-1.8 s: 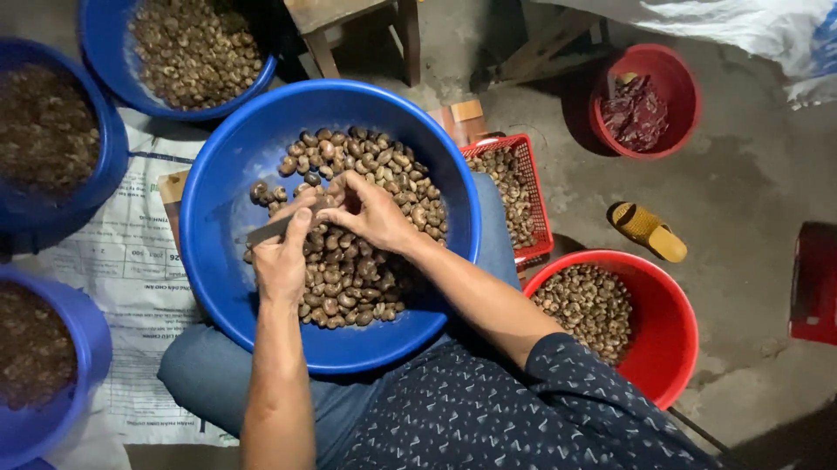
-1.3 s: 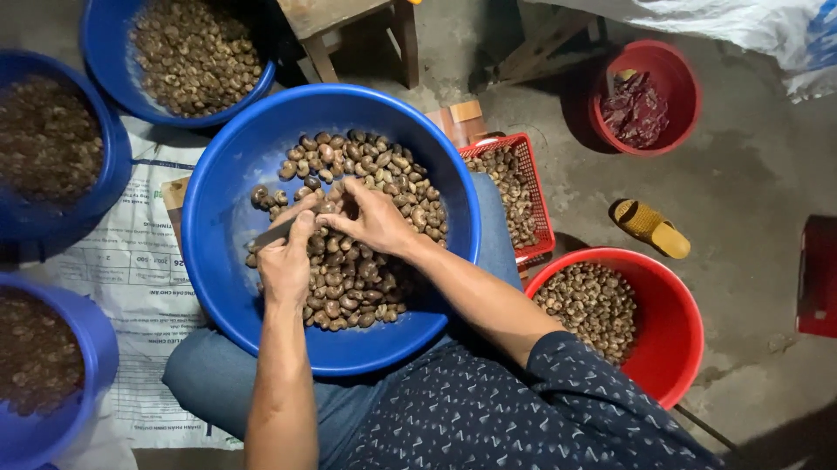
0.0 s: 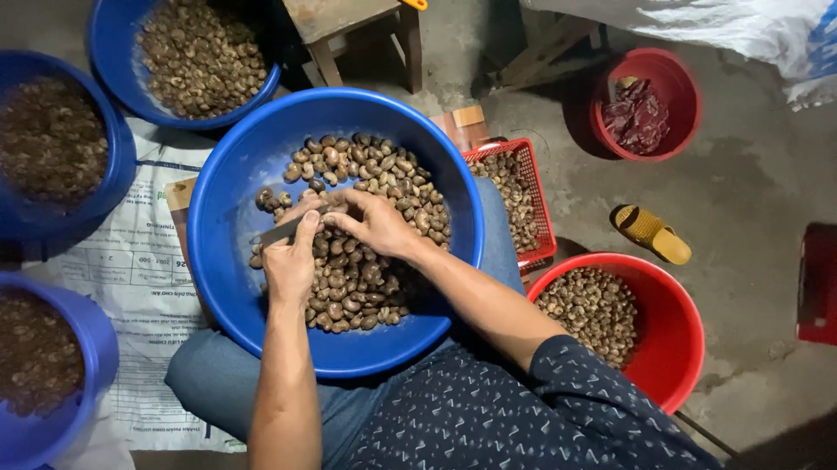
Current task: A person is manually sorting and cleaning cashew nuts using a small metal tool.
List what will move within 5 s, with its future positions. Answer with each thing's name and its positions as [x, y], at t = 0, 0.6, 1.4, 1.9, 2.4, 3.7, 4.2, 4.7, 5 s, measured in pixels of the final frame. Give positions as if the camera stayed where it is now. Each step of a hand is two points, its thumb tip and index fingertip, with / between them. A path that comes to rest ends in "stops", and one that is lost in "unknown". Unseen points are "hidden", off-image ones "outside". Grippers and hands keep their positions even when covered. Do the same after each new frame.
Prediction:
small metal blade: [285, 230] [282, 230] [280, 231] [259, 226] [257, 227] [279, 229] [270, 232] stops
left hand: [313, 212]/[315, 200] [306, 214]/[308, 202] [311, 211]/[318, 202] [284, 211]/[287, 196] [283, 210]/[286, 196] [305, 209]/[313, 198] stops
right hand: [330, 220]/[326, 202] [334, 209]/[326, 190] [333, 209]/[325, 191] [535, 201]/[537, 196] [607, 290]/[621, 285] [331, 200]/[323, 193] [330, 209]/[321, 194] stops

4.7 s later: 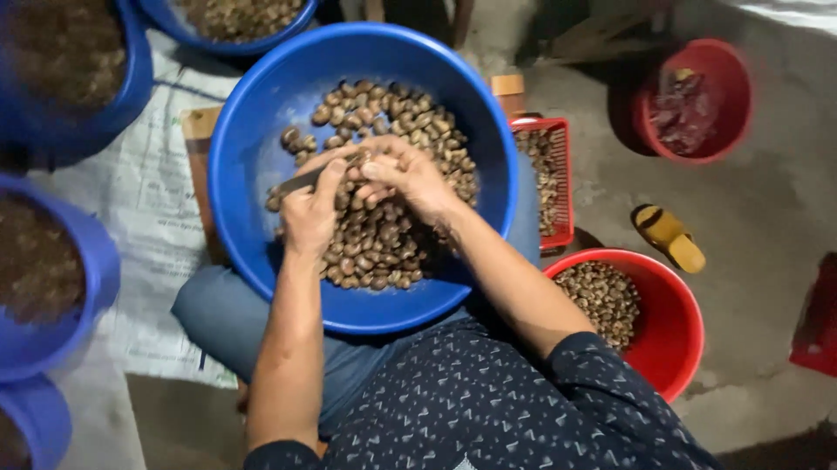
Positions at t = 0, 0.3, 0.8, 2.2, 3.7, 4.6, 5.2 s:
left hand: [340, 165]/[351, 153] [341, 167]/[348, 154] [346, 170]/[353, 159] [351, 171]/[355, 160] [317, 166]/[329, 152] [327, 170]/[333, 157] [325, 170]/[330, 158]
right hand: [369, 168]/[363, 145] [367, 169]/[363, 145] [366, 171]/[366, 153] [370, 162]/[365, 141] [617, 303]/[639, 302] [376, 131]/[358, 109] [375, 142]/[360, 132]

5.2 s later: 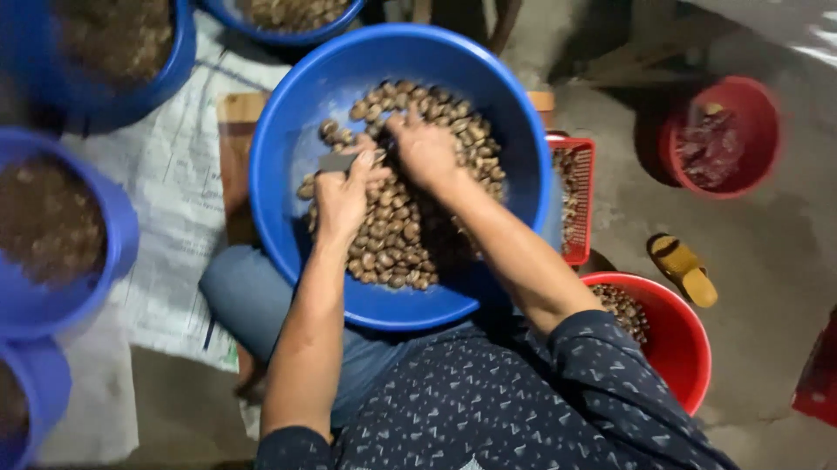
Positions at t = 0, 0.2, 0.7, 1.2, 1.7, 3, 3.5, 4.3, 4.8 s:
small metal blade: [340, 162] [337, 162] [344, 167] [340, 167] [340, 169] [356, 174] [354, 174] [342, 167] [343, 170]
left hand: [366, 157]/[370, 147] [366, 157]/[367, 142] [369, 157]/[379, 147] [367, 156]/[375, 145] [369, 157]/[376, 148] [391, 166]/[393, 158] [385, 166]/[389, 158] [373, 153]/[378, 143] [377, 155]/[385, 143]
right hand: [411, 138]/[397, 127] [399, 140]/[389, 130] [401, 149]/[394, 136] [396, 153]/[390, 138] [393, 164]/[389, 143] [391, 171]/[392, 151] [391, 174]/[394, 154] [395, 165]/[393, 150] [403, 153]/[395, 140]

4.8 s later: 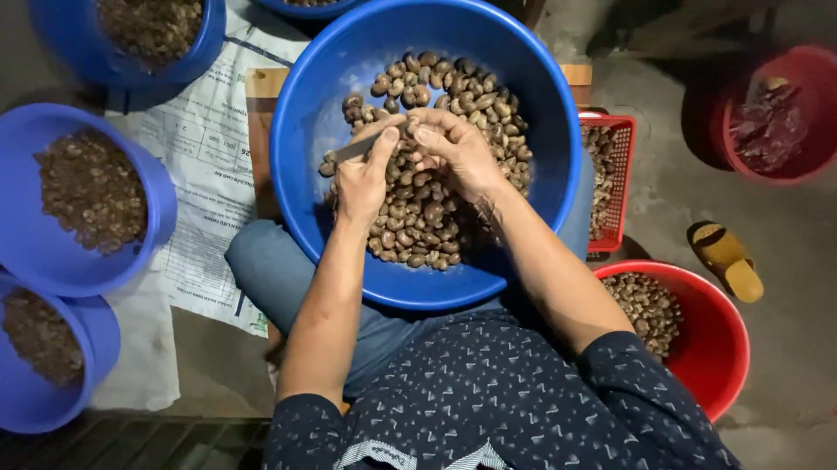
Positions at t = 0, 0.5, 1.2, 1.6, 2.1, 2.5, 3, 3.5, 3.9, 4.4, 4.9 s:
small metal blade: [357, 149] [347, 141] [345, 141] [341, 139] [358, 137] [362, 146] [359, 148] [355, 145] [357, 148] [347, 142] [352, 137]
left hand: [393, 133]/[401, 120] [376, 128]/[383, 114] [372, 129]/[378, 114] [372, 126]/[377, 113] [386, 129]/[389, 112] [391, 133]/[404, 119] [393, 135]/[402, 123] [391, 133]/[397, 122] [387, 133]/[396, 121] [377, 130]/[383, 115] [385, 125]/[386, 109]
right hand: [420, 131]/[413, 116] [490, 113]/[485, 90] [665, 275]/[683, 276] [516, 136]/[499, 113] [427, 146]/[420, 124] [415, 129]/[408, 115] [417, 137]/[415, 119] [410, 141]/[411, 109] [409, 143]/[412, 123] [522, 111]/[519, 95] [689, 149]/[693, 138]

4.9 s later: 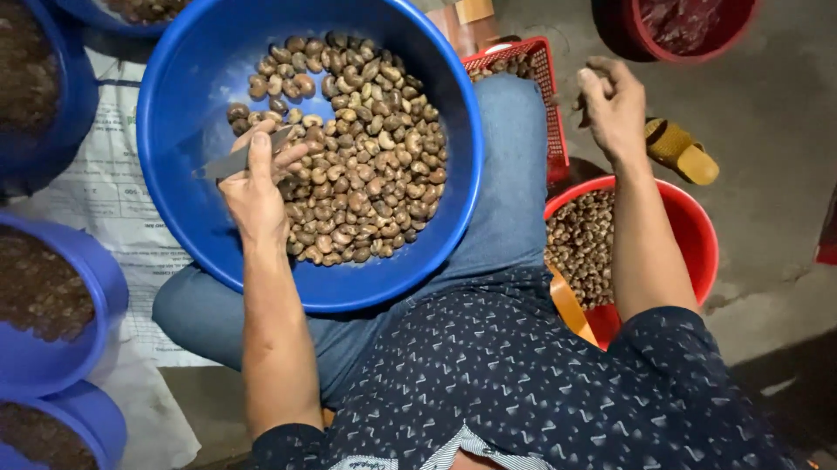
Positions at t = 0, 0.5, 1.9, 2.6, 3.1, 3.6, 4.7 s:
small metal blade: [235, 161] [240, 164] [250, 175] [252, 174] [249, 172] [258, 172] [236, 168]
left hand: [264, 139]/[265, 121] [269, 147]/[268, 129] [285, 150]/[288, 134] [287, 150]/[291, 137] [280, 150]/[286, 136] [289, 149]/[293, 133] [265, 146]/[269, 131]
right hand: [585, 76]/[588, 64] [357, 137]/[332, 116] [310, 145]/[295, 120] [313, 157]/[300, 125] [306, 155]/[303, 125] [312, 147]/[309, 137] [471, 74]/[479, 49]

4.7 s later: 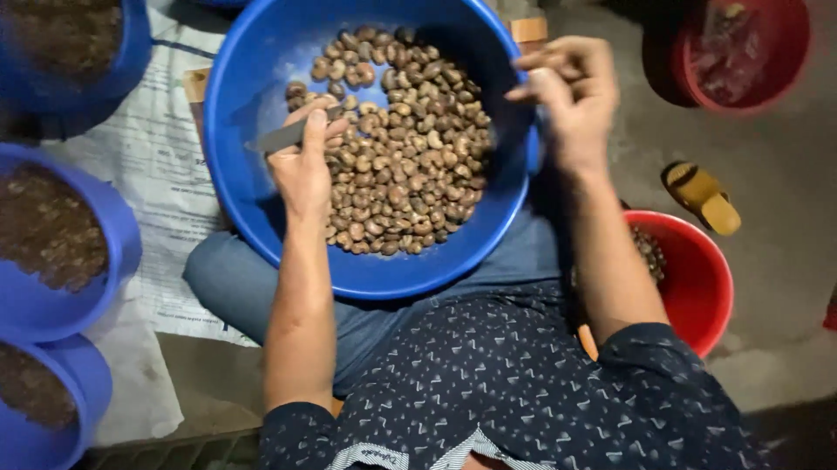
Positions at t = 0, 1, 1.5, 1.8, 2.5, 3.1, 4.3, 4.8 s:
small metal blade: [286, 136] [294, 138] [302, 141] [304, 145] [302, 147] [307, 148] [300, 146] [293, 147]
left hand: [319, 118]/[324, 104] [324, 122]/[329, 110] [329, 127]/[333, 113] [332, 125]/[335, 115] [335, 130]/[340, 116] [341, 134]/[343, 123] [336, 130]/[338, 119] [326, 130]/[330, 117]
right hand: [539, 74]/[553, 50] [373, 131]/[365, 132] [376, 155]/[363, 121] [360, 127]/[352, 107] [357, 135]/[353, 109] [351, 148]/[356, 116] [356, 145]/[353, 110] [352, 142]/[350, 110]

